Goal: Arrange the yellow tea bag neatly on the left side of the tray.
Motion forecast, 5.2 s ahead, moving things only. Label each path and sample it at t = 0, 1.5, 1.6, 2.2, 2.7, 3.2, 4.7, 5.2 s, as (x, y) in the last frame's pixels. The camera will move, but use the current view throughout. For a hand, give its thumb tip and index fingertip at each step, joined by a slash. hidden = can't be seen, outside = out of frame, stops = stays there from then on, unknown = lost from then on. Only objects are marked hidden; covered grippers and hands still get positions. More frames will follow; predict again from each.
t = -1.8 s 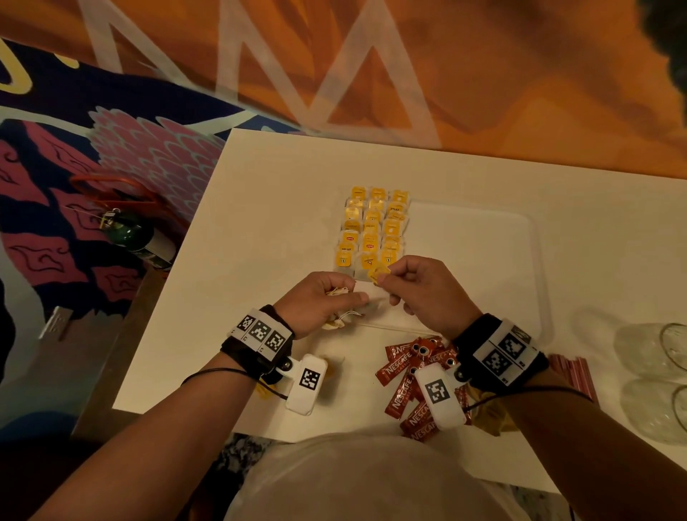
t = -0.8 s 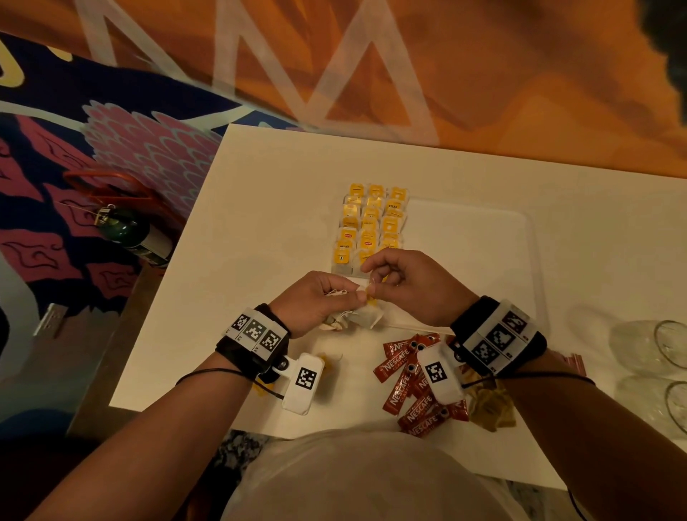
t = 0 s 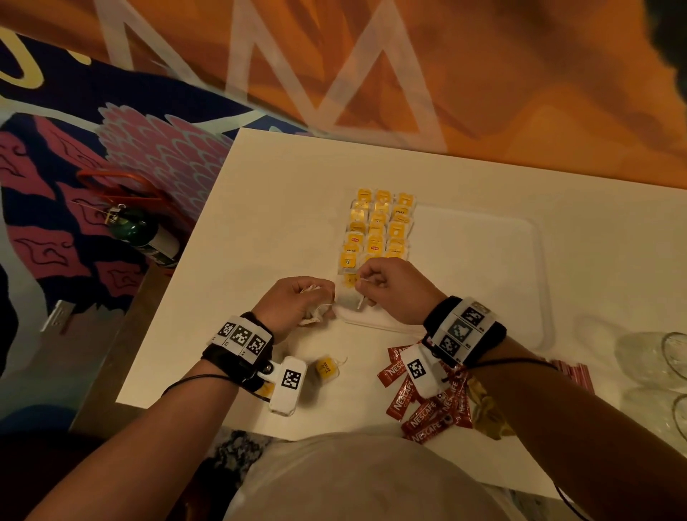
yellow tea bag: (348, 293) (346, 281) (349, 279) (366, 273) (377, 268) (371, 273) (367, 293) (370, 278)
yellow tea bag: hidden hidden hidden hidden hidden hidden (331, 286) (345, 290)
left hand: (330, 294)/(336, 294) (336, 284)/(352, 272) (335, 282)/(351, 274) (360, 281)/(364, 278) (355, 287)/(364, 284) (349, 278)/(362, 271) (327, 282)/(336, 284) (339, 285)/(341, 281)
right hand: (357, 282)/(359, 284) (352, 278)/(355, 279) (359, 272)/(363, 274) (373, 268)/(367, 268) (389, 263)/(383, 254) (382, 269)/(380, 256) (374, 283)/(373, 284) (379, 266)/(374, 265)

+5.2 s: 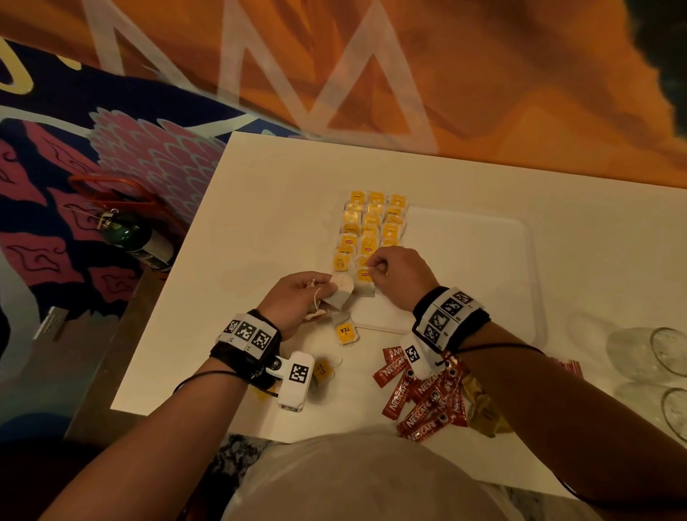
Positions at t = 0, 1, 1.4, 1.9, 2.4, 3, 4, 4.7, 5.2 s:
yellow tea bag: (346, 331) (346, 331) (346, 331) (347, 330) (358, 312) (358, 294) (365, 288) stops
yellow tea bag: (339, 292) (388, 278) (383, 298) (387, 286) hidden hidden (387, 285) stops
left hand: (333, 287)/(335, 283) (345, 295)/(349, 297) (350, 315)/(314, 326) (346, 322)/(329, 320) (354, 306)/(343, 305) (365, 300)/(365, 288) (361, 287)/(360, 279) (364, 258)/(346, 281) (365, 251)/(362, 279)
right hand: (373, 267)/(368, 266) (394, 273)/(389, 269) (382, 298)/(379, 291) (384, 285)/(385, 272) (359, 322)/(361, 304) (365, 303)/(366, 299) (389, 301)/(385, 298) (373, 296)/(376, 292) (358, 296)/(363, 294)

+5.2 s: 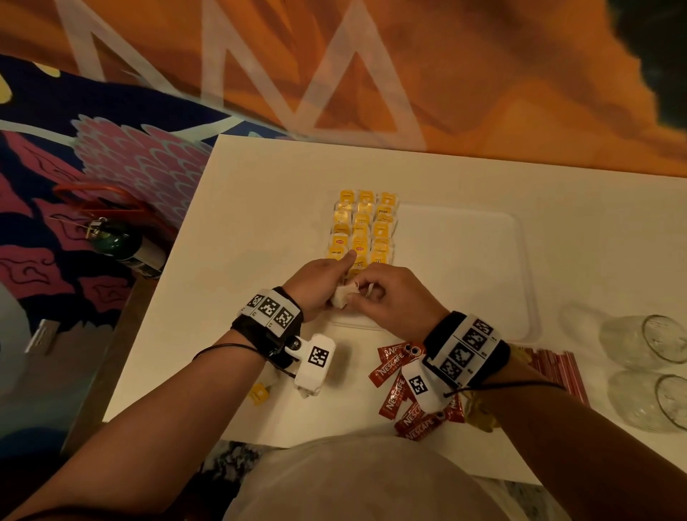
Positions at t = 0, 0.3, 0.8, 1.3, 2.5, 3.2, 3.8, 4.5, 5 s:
yellow tea bag: (345, 294) (367, 272) (359, 280) hidden (350, 283) (366, 272) (376, 307) stops
left hand: (355, 250)/(353, 279) (342, 259)/(335, 272) (361, 282)/(368, 267) (329, 286)/(332, 284) (358, 302)/(363, 259) (363, 282)/(353, 288) (315, 303)/(316, 299) (268, 373)/(247, 353) (264, 371)/(262, 372)
right hand: (350, 296)/(354, 294) (366, 277)/(376, 284) (373, 283)/(354, 271) (384, 285)/(368, 279) (353, 283)/(347, 261) (362, 279)/(361, 268) (379, 307)/(386, 304) (317, 349)/(310, 331) (314, 374)/(310, 365)

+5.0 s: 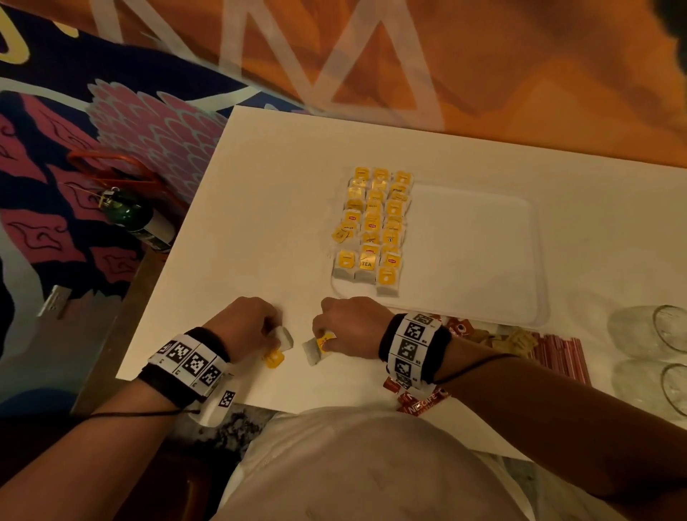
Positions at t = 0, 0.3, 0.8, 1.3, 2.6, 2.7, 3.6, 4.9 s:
yellow tea bag: (319, 346) (329, 332) (356, 292) (387, 278) (396, 263) (387, 271) (367, 275) (366, 280)
yellow tea bag: (279, 348) (297, 336) (321, 305) (340, 280) (345, 258) (345, 258) (343, 258) (362, 254)
left hand: (272, 338)/(271, 339) (293, 330)/(283, 327) (314, 289)/(326, 295) (343, 292)/(348, 280) (342, 258)/(347, 260) (339, 257)/(347, 258) (339, 259)/(347, 260) (350, 242)/(357, 241)
right hand: (321, 344)/(318, 336) (335, 329)/(335, 327) (377, 288)/(362, 281) (394, 276)/(392, 278) (395, 269)/(386, 256) (385, 273)/(379, 270) (362, 279)/(375, 268) (390, 256)/(378, 248)

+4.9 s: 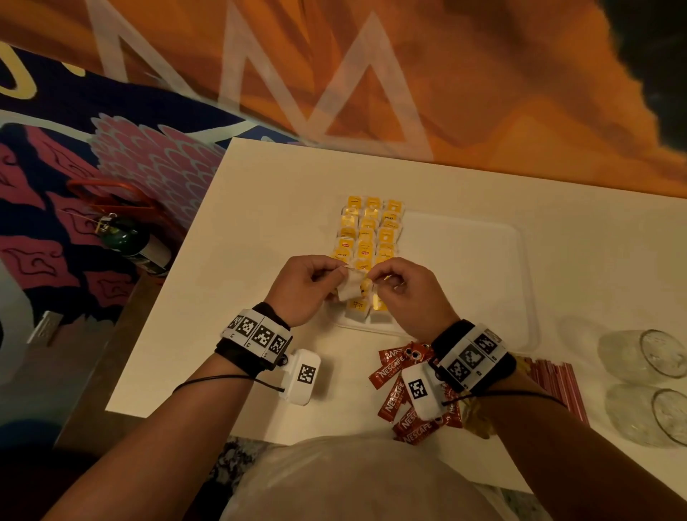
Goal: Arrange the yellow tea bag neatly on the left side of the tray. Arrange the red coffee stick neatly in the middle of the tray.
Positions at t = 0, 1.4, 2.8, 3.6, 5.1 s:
yellow tea bag: (353, 286) (352, 291) (346, 296) (336, 302) hidden
left hand: (342, 270)/(349, 269) (344, 277)/(346, 277) (341, 280)/(349, 279) (333, 301)/(335, 294) (378, 328)/(368, 329)
right hand: (382, 284)/(370, 276) (365, 284)/(365, 274) (355, 285)/(354, 293) (392, 288)/(387, 292) (413, 309)/(411, 302)

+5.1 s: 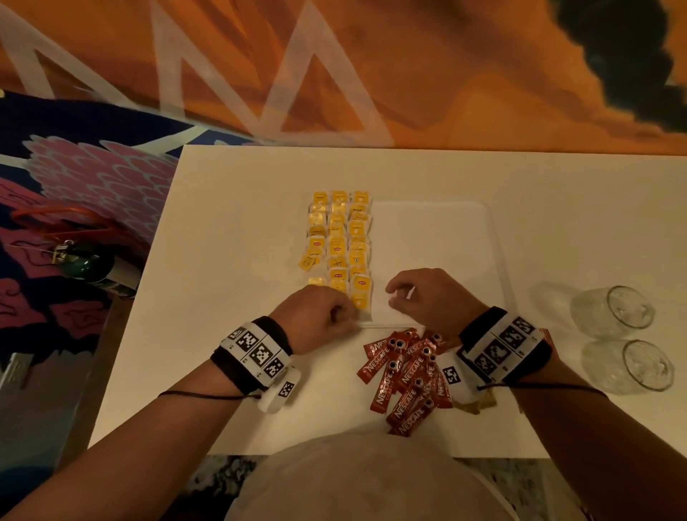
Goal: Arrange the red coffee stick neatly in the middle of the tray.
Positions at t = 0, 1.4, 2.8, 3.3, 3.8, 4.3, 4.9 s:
red Nescafe coffee stick: hidden hidden (415, 290) (403, 212) (393, 205) (392, 206) (401, 202)
red Nescafe coffee stick: hidden hidden (393, 288) (376, 260) (373, 257) (378, 257) (381, 247)
bunch of red coffee sticks: hidden (390, 355) (373, 291) (348, 267) (343, 265) (344, 264) (350, 259)
left hand: (358, 324)/(348, 327) (398, 347)/(390, 347) (388, 285)/(395, 283) (354, 262)/(365, 260) (353, 260)/(361, 259) (356, 259)/(364, 260) (364, 251)/(369, 259)
right hand: (391, 300)/(388, 293) (432, 344)/(419, 342) (436, 277)/(434, 284) (427, 212)/(424, 226) (409, 203)/(414, 216) (409, 204)/(415, 222) (404, 241)/(401, 248)

